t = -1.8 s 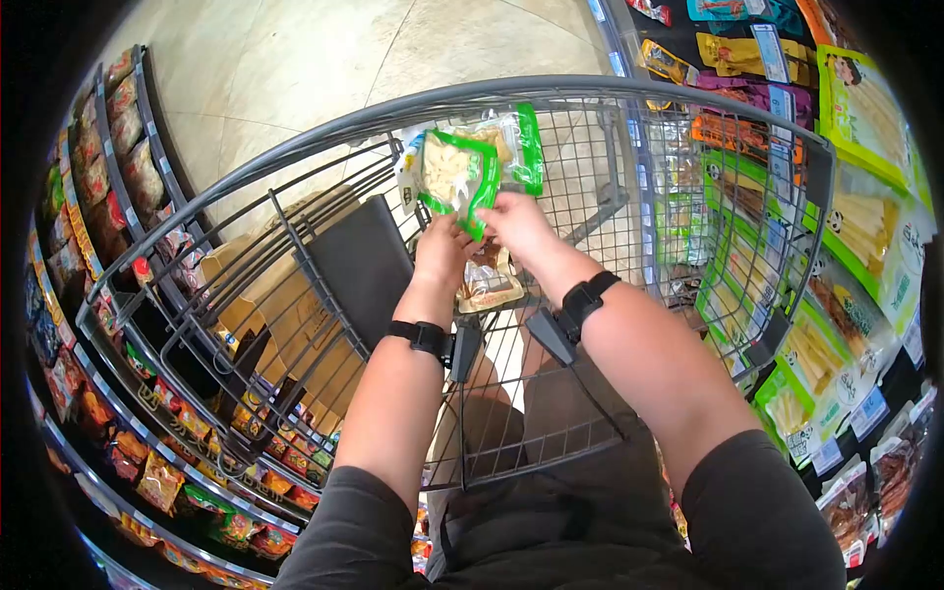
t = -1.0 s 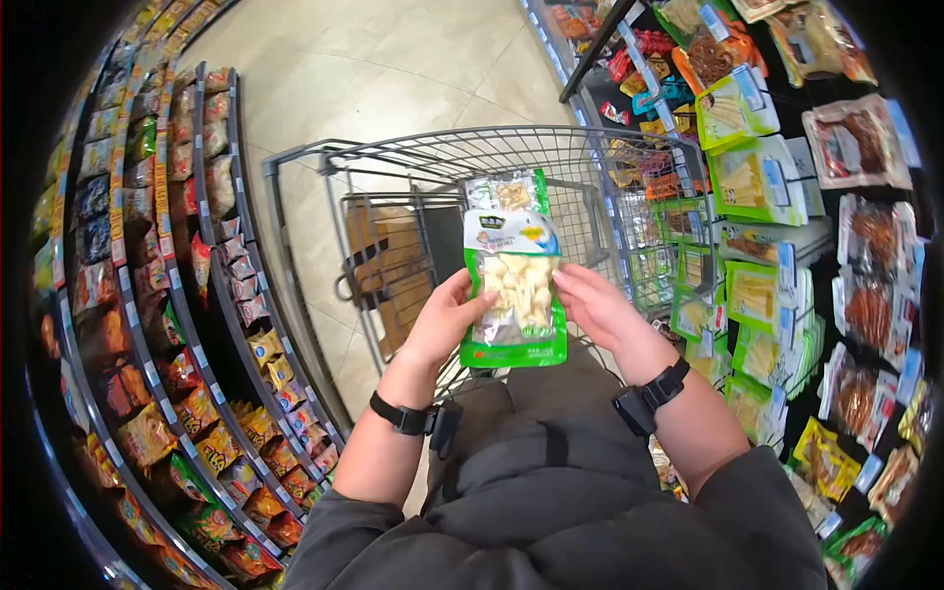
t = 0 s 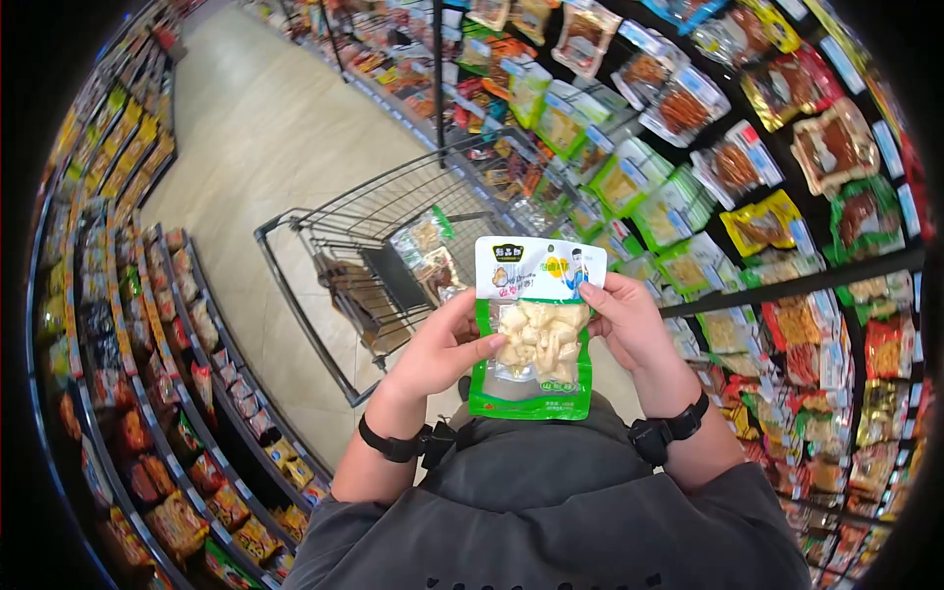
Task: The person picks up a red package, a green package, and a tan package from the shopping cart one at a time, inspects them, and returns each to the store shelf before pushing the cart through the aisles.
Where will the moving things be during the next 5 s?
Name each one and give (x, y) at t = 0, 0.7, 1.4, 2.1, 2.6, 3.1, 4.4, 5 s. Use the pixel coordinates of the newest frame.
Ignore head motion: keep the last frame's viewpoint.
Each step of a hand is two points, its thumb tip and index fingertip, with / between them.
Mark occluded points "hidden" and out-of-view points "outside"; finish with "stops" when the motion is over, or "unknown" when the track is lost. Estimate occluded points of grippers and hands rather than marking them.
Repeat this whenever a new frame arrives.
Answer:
small green and white snack pouch with black logo: (535, 327) (779, 439) (813, 428) (869, 361) (889, 335) (886, 331) (887, 307) (885, 312)
left hand: (504, 341)/(508, 293) (749, 472)/(773, 461) (813, 430)/(833, 410) (872, 364)/(889, 341) (887, 327)/(907, 314) (883, 314)/(902, 304) (886, 319)/(899, 297) (846, 373)/(866, 351)
right hand: (583, 284)/(570, 283) (801, 393)/(798, 394) (834, 436)/(832, 429) (885, 375)/(884, 369) (901, 356)/(901, 351) (899, 355)/(899, 348) (895, 343)/(899, 336) (826, 440)/(826, 434)

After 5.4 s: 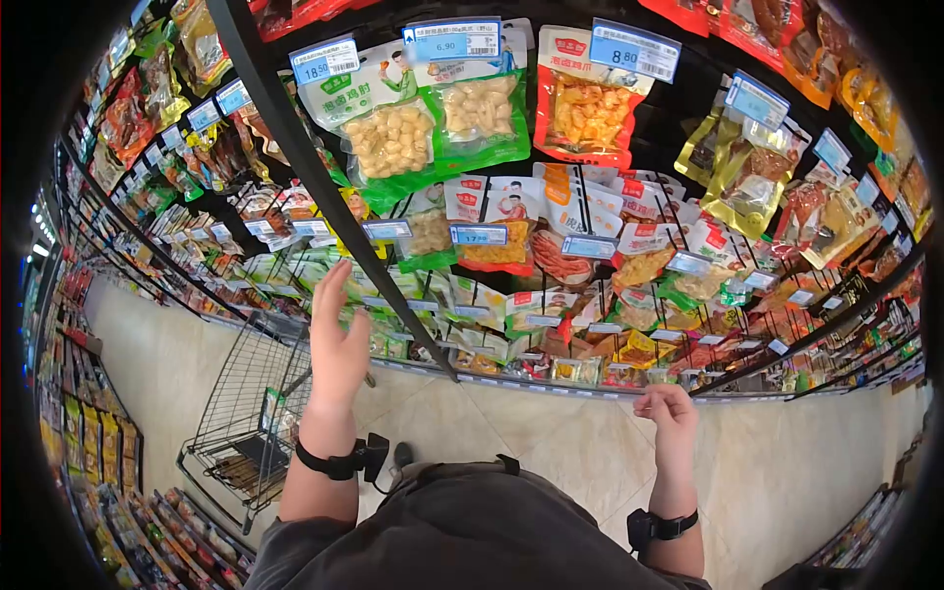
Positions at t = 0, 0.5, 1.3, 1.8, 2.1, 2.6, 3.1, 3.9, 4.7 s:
larger green and white chicken feet pouch with green logo: (273, 410) (273, 410) (273, 410) (273, 410) (273, 410) (273, 410) (267, 412) (185, 443) (164, 471)
left hand: (359, 316)/(353, 266) (263, 354)/(252, 318) (162, 506)/(156, 496) (186, 507)/(184, 499) (208, 454)/(208, 447) (270, 414)/(273, 414) (266, 413)/(276, 414) (180, 453)/(182, 449) (157, 488)/(159, 476)
right hand: (653, 395)/(649, 390) (588, 394)/(583, 390) (256, 409)/(255, 409) (218, 432)/(220, 432) (226, 405)/(229, 407) (281, 396)/(290, 393) (273, 408)/(275, 408) (184, 431)/(187, 436) (161, 477)/(166, 471)

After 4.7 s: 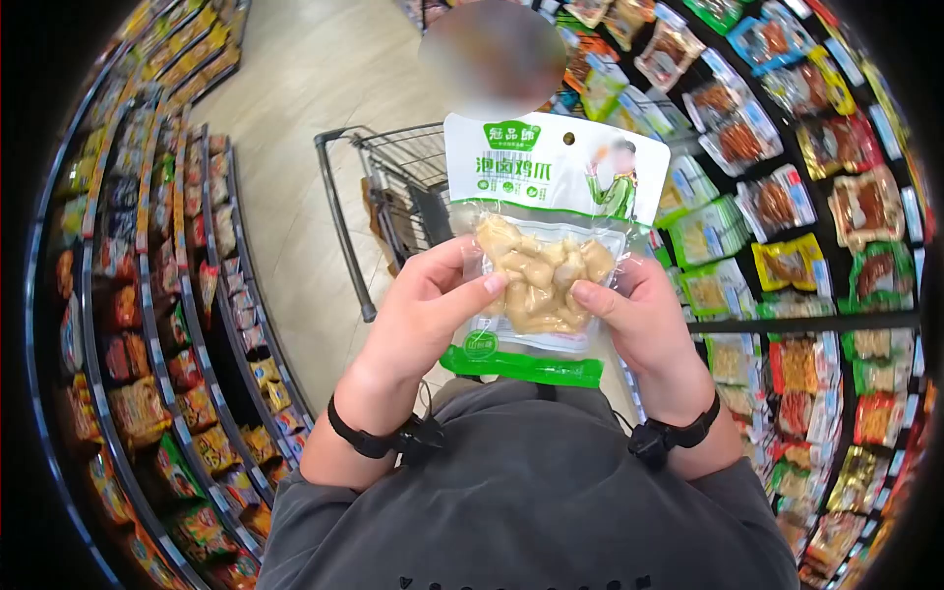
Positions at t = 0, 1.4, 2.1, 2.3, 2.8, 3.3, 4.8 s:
larger green and white chicken feet pouch with green logo: (543, 251) (795, 511) (863, 436) (874, 412) (882, 393) (881, 392) (881, 378)
left hand: (502, 272)/(522, 246) (786, 513)/(798, 493) (858, 431)/(868, 414) (870, 406)/(880, 389) (876, 388)/(886, 372) (875, 382)/(886, 369) (829, 394)/(840, 381)
right hand: (578, 285)/(556, 261) (786, 531)/(787, 522) (852, 457)/(854, 448) (863, 433)/(864, 425) (871, 418)/(872, 409) (868, 417)/(870, 407) (809, 491)/(811, 484)

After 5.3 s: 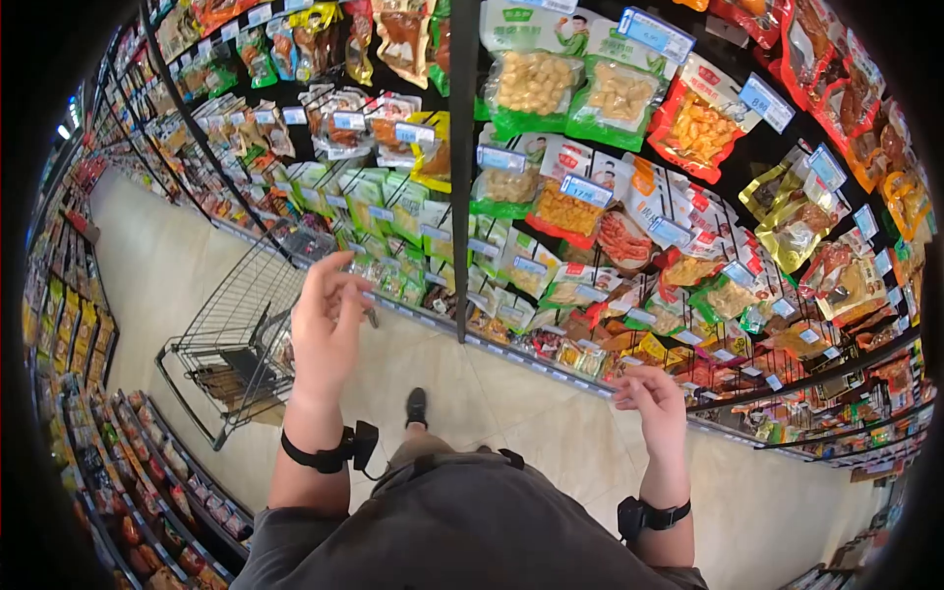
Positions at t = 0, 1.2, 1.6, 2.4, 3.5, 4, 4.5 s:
tan chicken leg package: (291, 354) (291, 354) (291, 354) (290, 355) (263, 336) (178, 359) (150, 367)
left hand: (352, 288)/(351, 257) (128, 440)/(124, 433) (154, 401)/(152, 395) (287, 358)/(293, 361) (248, 343)/(251, 351) (163, 373)/(169, 367) (140, 401)/(143, 386)
right hand: (634, 383)/(628, 373) (196, 353)/(198, 354) (209, 325)/(210, 328) (288, 342)/(296, 343) (254, 316)/(257, 322) (171, 334)/(174, 343) (139, 350)/(142, 355)

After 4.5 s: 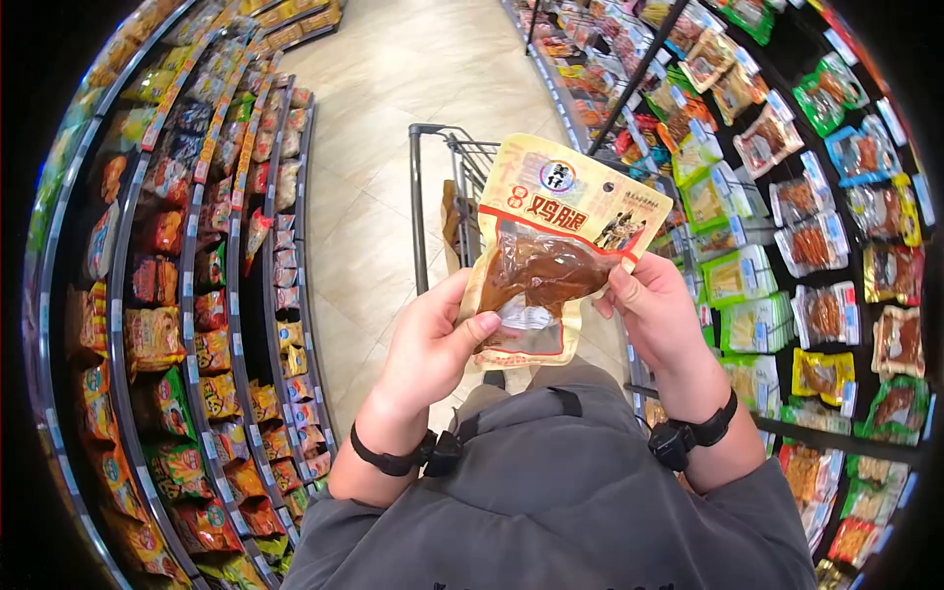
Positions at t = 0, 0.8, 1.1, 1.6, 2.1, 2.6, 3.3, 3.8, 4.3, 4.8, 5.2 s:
tan chicken leg package: (549, 258) (794, 390) (815, 427) (844, 427) (898, 357) (907, 343) (904, 357) (905, 355) stops
left hand: (501, 314)/(507, 271) (768, 394)/(769, 383) (798, 428)/(800, 420) (832, 421)/(838, 408) (882, 344)/(887, 327) (896, 333)/(902, 316) (899, 336)/(905, 324) (898, 338)/(904, 325) (896, 327)/(902, 312) (899, 308)/(901, 289) unknown
right hand: (615, 267)/(592, 260) (807, 413)/(796, 408) (820, 449)/(812, 445) (844, 452)/(837, 445) (899, 386)/(895, 375) (911, 380)/(908, 370) (911, 389)/(906, 378) (914, 385)/(909, 375) (909, 375)/(906, 368) (902, 388)/(902, 386) (884, 431)/(885, 419)

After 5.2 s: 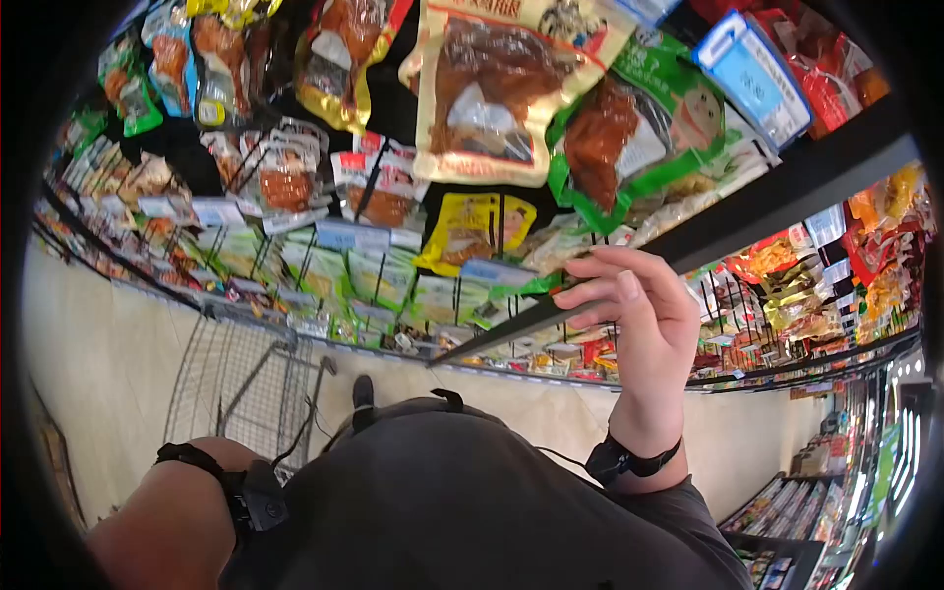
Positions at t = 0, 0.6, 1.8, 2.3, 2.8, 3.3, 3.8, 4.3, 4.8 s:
right hand: (622, 277)/(599, 248) (646, 369)/(620, 356) unknown

